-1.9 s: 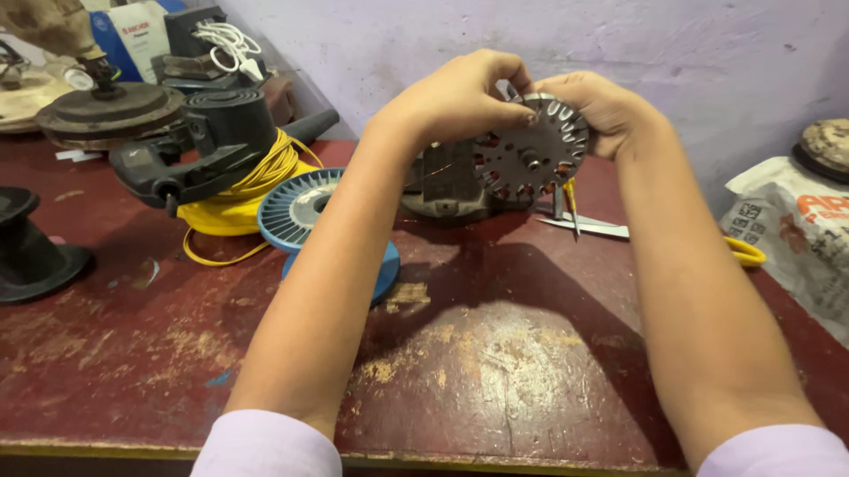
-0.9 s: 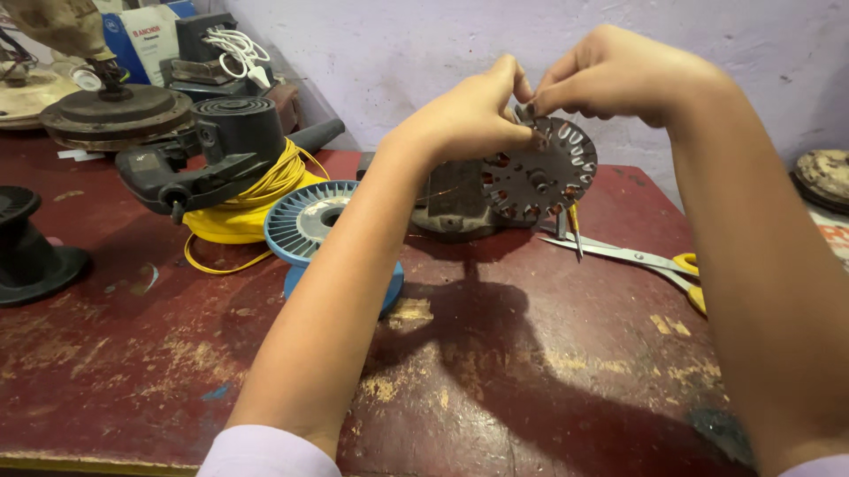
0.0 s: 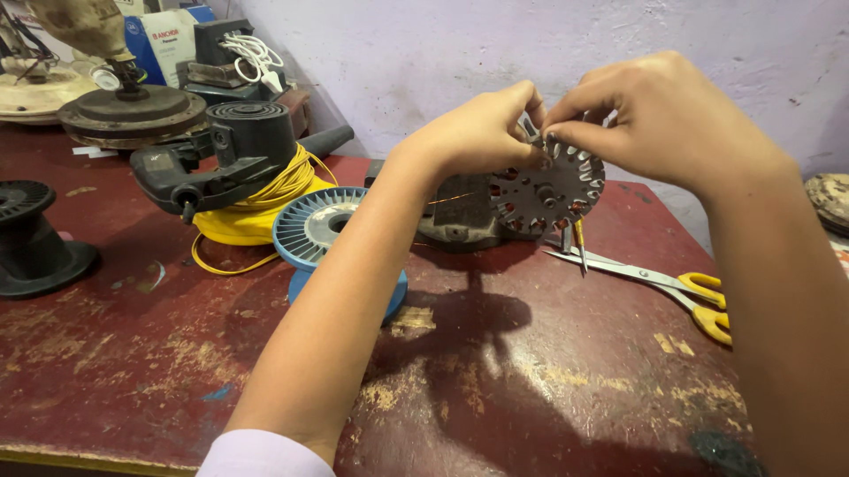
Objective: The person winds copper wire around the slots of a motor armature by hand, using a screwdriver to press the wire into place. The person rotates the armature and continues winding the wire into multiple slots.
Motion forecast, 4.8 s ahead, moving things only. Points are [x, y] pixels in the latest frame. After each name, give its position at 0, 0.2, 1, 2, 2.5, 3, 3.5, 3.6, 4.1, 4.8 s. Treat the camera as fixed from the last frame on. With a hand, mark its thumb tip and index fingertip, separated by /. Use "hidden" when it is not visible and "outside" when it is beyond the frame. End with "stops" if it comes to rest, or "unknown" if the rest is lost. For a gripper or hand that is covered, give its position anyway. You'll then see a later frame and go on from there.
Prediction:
thin copper wire strand: [547, 140] [545, 140] [558, 174] [577, 162] [563, 131] [564, 131] [541, 135] [537, 132] [542, 135] [546, 129]
left hand: [543, 165]/[536, 128] [537, 167]/[538, 140] [544, 170]/[559, 134] [548, 155]/[547, 131] [542, 151]/[553, 107] [547, 149]/[557, 102] [543, 161]/[501, 116] [543, 164]/[495, 131] [551, 162]/[513, 149] [521, 172]/[536, 147]
right hand: [562, 132]/[556, 117] [555, 137]/[554, 121] [575, 170]/[570, 160] [596, 155]/[594, 138] [582, 126]/[579, 106] [575, 125]/[577, 123] [547, 131]/[553, 145] [542, 129]/[548, 142] [554, 122]/[551, 125] [562, 122]/[558, 122]

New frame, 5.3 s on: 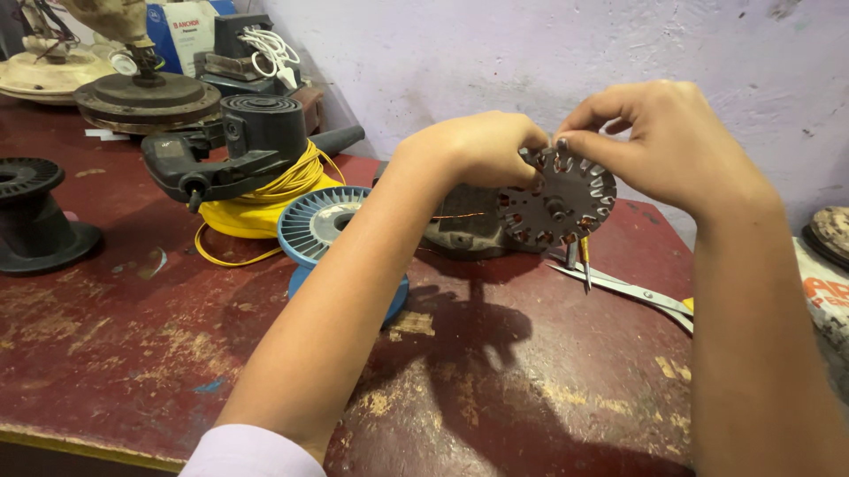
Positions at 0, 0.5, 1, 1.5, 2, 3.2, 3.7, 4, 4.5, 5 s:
thin copper wire strand: [554, 148] [577, 165] [585, 180] [583, 192] [568, 205] [577, 188] [571, 165] stops
left hand: [531, 184]/[547, 160] [541, 181]/[547, 160] [542, 182]/[545, 163] [539, 183]/[547, 159] [524, 184]/[533, 164] [552, 171]/[517, 169] [555, 169]/[515, 171] [554, 168]/[517, 173] [560, 172]/[524, 181] [570, 172]/[523, 178]
right hand: [575, 141]/[571, 127] [592, 160]/[596, 144] [601, 174]/[601, 162] [602, 187]/[594, 180] [584, 199]/[589, 197] [592, 190]/[598, 201] [586, 159]/[586, 169] [593, 161]/[594, 168] [594, 150]/[590, 158] [602, 151]/[592, 126]

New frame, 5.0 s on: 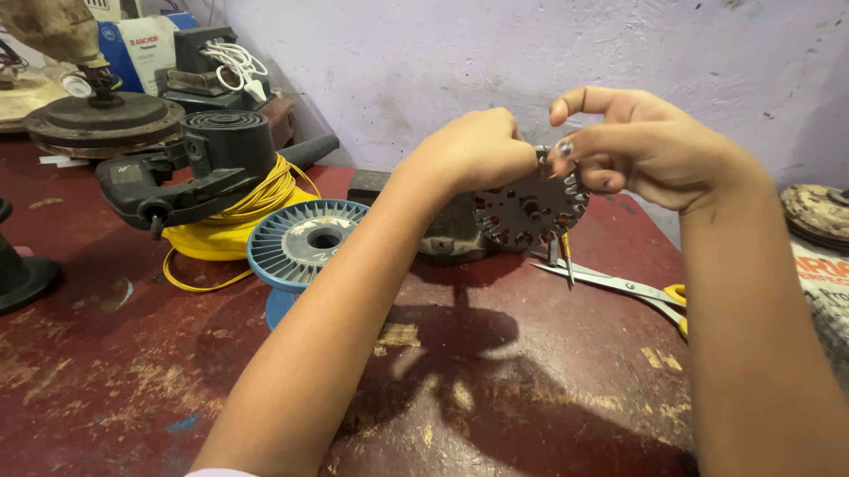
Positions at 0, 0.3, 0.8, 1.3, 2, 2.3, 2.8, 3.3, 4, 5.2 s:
thin copper wire strand: [552, 158] [560, 149] [552, 136] [540, 138] [530, 147] [525, 148] [534, 158] [530, 145] [531, 148] [537, 157]
left hand: [547, 168]/[502, 177] [530, 170]/[504, 176] [525, 172]/[504, 179] [516, 174]/[501, 178] [503, 182]/[489, 184] [503, 184]/[489, 188] [504, 187]/[486, 190] [506, 185]/[489, 191] [509, 187]/[495, 188] [507, 183]/[501, 189]
right hand: [576, 146]/[564, 122] [585, 142]/[560, 124] [575, 122]/[539, 99] [555, 129]/[538, 99] [542, 136]/[528, 114] [538, 134]/[520, 107] [544, 130]/[516, 97] [543, 124]/[517, 99] [544, 124]/[526, 94] [549, 130]/[536, 107]

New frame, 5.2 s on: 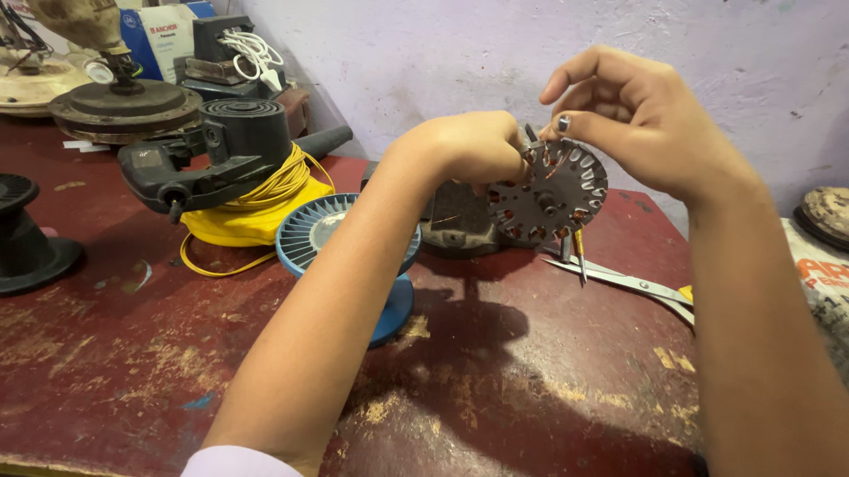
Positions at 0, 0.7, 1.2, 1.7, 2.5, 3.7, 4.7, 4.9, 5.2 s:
thin copper wire strand: [552, 152] [560, 186] [573, 184] [577, 183] [566, 185] [572, 138] [559, 132] [551, 135] [552, 136]
left hand: [520, 178]/[513, 184] [524, 180]/[510, 183] [555, 154]/[554, 139] [549, 160]/[552, 141] [546, 160]/[552, 142] [552, 159]/[567, 123] [550, 144]/[532, 122] [543, 160]/[531, 132] [536, 151]/[533, 133]
right hand: [565, 125]/[553, 101] [575, 180]/[563, 167] [591, 197]/[582, 176] [601, 202]/[592, 184] [587, 195]/[616, 194] [589, 129]/[585, 139] [565, 128]/[563, 145] [561, 128]/[557, 147] [561, 126]/[558, 150]

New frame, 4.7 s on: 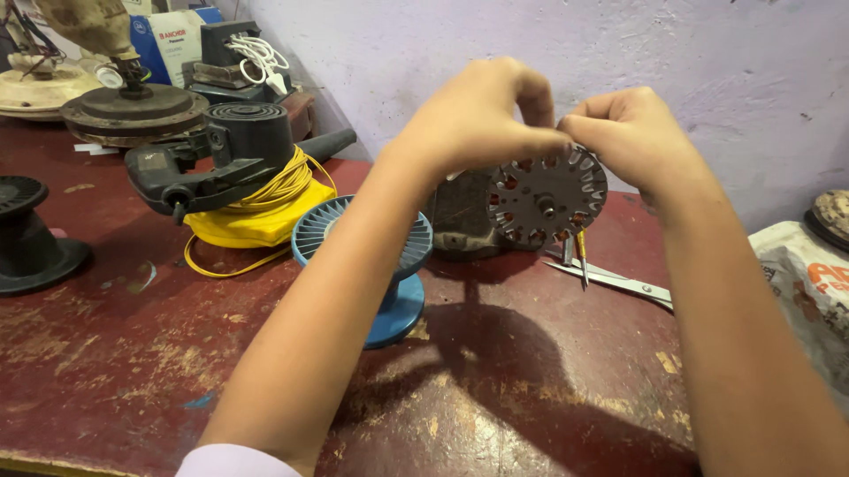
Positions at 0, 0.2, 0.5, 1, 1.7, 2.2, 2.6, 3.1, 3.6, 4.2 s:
blue spool of copper wire: [367, 268] [367, 268] [367, 268] [367, 268] [367, 268] [367, 268] [367, 268] [367, 268] [369, 283] [345, 239]
thin copper wire strand: [562, 134] [555, 137] [556, 138] [565, 139] [552, 134] [539, 134] [530, 138] [546, 102] [439, 237] [402, 226]
left hand: [553, 146]/[536, 124] [547, 162]/[534, 135] [539, 153]/[536, 135] [543, 150]/[540, 135] [539, 144]/[520, 128] [519, 129]/[509, 122] [494, 136]/[500, 132] [473, 137]/[480, 121] [438, 289]/[459, 174] [385, 238]/[430, 195]
right hand: [569, 130]/[567, 147] [566, 130]/[561, 149] [565, 128]/[562, 152] [560, 121]/[560, 140] [559, 125]/[558, 148] [551, 131]/[549, 149] [551, 137]/[551, 155] [558, 102]/[556, 101] [454, 226]/[464, 220] [410, 237]/[419, 234]

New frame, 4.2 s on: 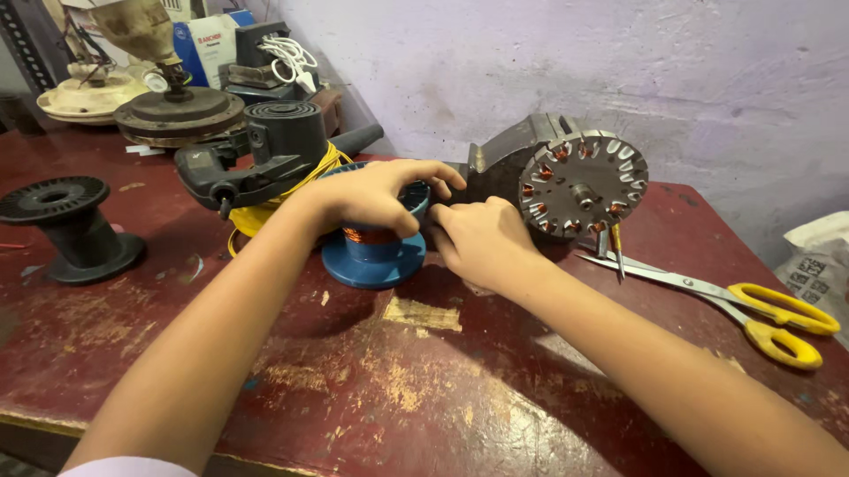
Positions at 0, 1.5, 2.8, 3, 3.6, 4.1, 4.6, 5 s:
blue spool of copper wire: [374, 233] [393, 240] [383, 225] [387, 233] [389, 219] [389, 214] [381, 222] [387, 228]
left hand: [412, 232]/[457, 189] [400, 239]/[445, 223] [429, 209]/[377, 178] [431, 211]/[402, 165] [427, 197]/[373, 183] [382, 236]/[387, 175] [423, 206]/[366, 183] [445, 191]/[376, 190]
right hand: [437, 231]/[446, 228] [454, 229]/[453, 222] [444, 221]/[445, 218] [443, 224]/[441, 217] [444, 225]/[441, 216] [447, 225]/[440, 216] [441, 227]/[439, 218] [441, 229]/[437, 218]

